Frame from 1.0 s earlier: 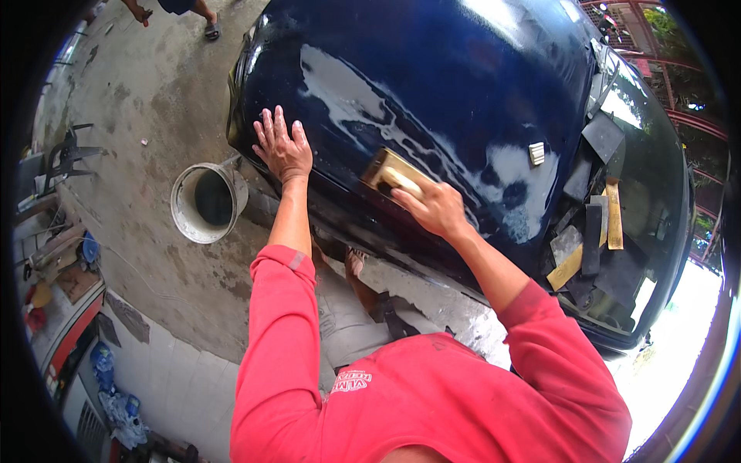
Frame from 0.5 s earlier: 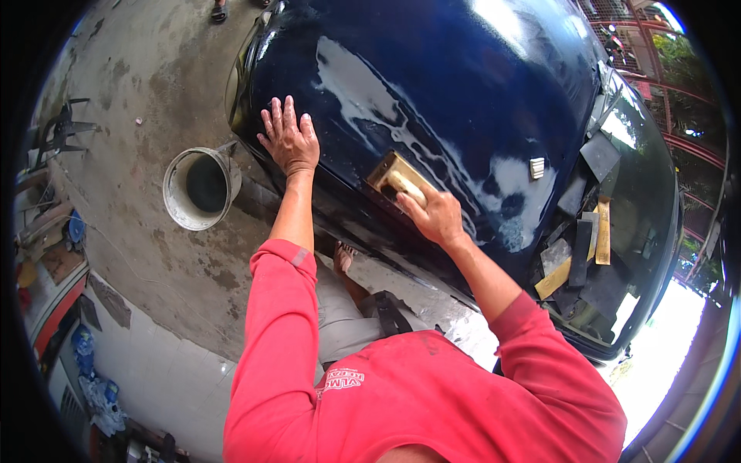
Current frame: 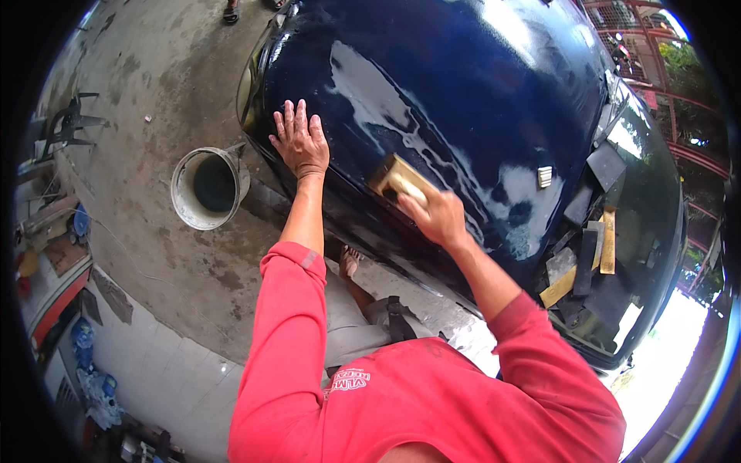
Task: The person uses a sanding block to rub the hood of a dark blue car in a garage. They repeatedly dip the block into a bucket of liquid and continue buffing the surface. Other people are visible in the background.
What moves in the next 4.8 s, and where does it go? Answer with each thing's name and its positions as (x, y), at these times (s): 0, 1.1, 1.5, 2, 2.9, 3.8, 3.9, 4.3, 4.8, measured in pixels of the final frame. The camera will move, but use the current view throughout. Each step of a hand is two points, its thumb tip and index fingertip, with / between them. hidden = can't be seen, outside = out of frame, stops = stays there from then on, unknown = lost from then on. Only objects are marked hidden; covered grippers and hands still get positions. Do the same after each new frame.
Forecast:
wooden sanding block with pale handle: (404, 188) (382, 142) (419, 181) (447, 219) (461, 248) (382, 144) (412, 192) (399, 172) (441, 220)
right hand: (400, 199)/(412, 188) (375, 154)/(393, 156) (407, 187)/(421, 187) (438, 226)/(449, 226) (456, 252)/(468, 246) (383, 156)/(398, 154) (401, 188)/(411, 181) (395, 175)/(406, 173) (427, 218)/(434, 212)

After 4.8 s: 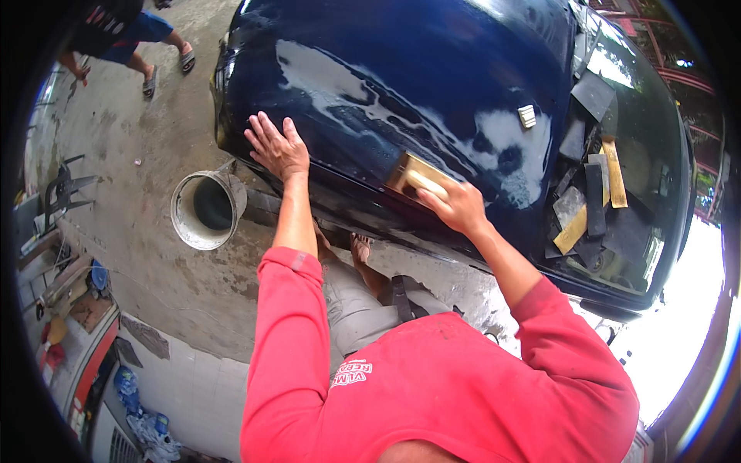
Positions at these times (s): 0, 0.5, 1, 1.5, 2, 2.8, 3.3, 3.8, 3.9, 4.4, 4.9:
wooden sanding block with pale handle: (425, 183) (442, 201) (445, 201) (413, 179) (408, 170) (344, 118) (341, 117) (352, 123) (406, 172) (421, 182) (427, 180)
right hand: (408, 184)/(418, 177) (427, 208)/(441, 202) (434, 203)/(439, 196) (405, 183)/(418, 174) (399, 169)/(417, 164) (346, 129)/(370, 129) (345, 131)/(370, 130) (350, 135)/(373, 135) (399, 183)/(411, 170) (417, 197)/(427, 186) (421, 194)/(434, 188)

